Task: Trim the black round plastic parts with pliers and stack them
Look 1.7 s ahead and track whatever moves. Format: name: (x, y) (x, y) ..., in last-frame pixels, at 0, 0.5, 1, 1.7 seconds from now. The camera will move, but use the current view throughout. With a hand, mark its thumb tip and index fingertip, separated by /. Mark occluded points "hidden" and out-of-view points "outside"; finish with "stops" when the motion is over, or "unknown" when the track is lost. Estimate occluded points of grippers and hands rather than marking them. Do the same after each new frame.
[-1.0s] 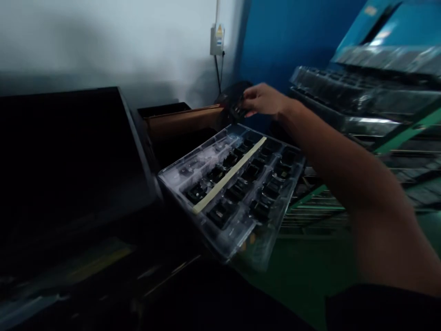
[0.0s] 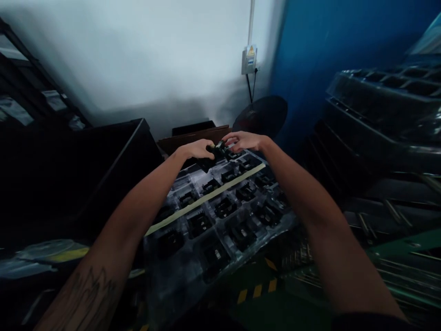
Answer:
black plastic part: (209, 156) (200, 162) (199, 170) (198, 170)
black plastic part: (233, 151) (225, 157) (229, 158) (232, 153)
left hand: (213, 157)/(214, 152) (205, 160)/(205, 155) (203, 161)/(198, 161) (198, 168)/(196, 162)
right hand: (229, 149)/(221, 142) (217, 152)/(217, 151) (220, 155)/(219, 155) (268, 159)/(268, 157)

